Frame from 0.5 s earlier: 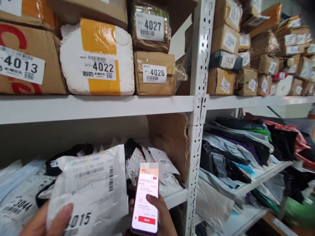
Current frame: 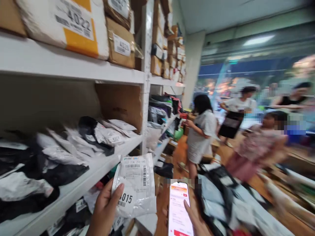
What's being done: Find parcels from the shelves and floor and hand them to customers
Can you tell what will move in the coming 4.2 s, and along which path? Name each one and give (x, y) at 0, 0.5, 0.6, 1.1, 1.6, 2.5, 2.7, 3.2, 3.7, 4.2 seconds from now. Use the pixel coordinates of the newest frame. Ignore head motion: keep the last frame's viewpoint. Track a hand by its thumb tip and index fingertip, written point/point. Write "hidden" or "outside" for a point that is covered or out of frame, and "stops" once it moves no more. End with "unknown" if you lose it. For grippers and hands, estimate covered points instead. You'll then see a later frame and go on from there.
left hand: (123, 182)/(125, 174) outside outside unknown

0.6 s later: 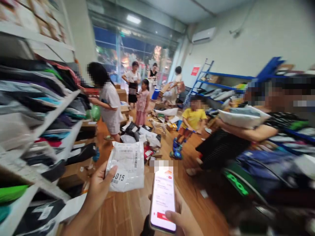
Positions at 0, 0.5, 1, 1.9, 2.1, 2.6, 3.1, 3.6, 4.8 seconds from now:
smartphone with lit screen: (164, 197) (209, 166) (208, 151) (183, 120) (182, 120) (180, 122) (180, 122) (181, 121) (184, 123)
small white mailer labelled 4015: (127, 167) (199, 141) (199, 131) (176, 111) (175, 110) (173, 111) (173, 110) (174, 111) hidden
left hand: (116, 167)/(118, 161) (181, 144)/(175, 143) (187, 134)/(183, 135) (171, 115)/(170, 117) stops
right hand: (166, 215)/(163, 184) (217, 173)/(206, 159) (214, 151)/(207, 149) (182, 120)/(187, 120) (180, 119)/(187, 120) (178, 121)/(184, 121) (178, 120)/(185, 121) (179, 120)/(186, 121) (186, 120)/(191, 123)

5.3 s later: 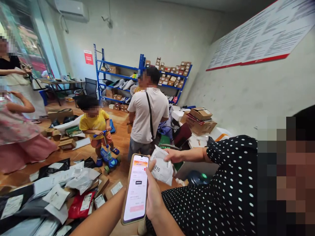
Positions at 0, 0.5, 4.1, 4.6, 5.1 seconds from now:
smartphone with lit screen: (136, 188) (134, 184) hidden (79, 133) (77, 129)

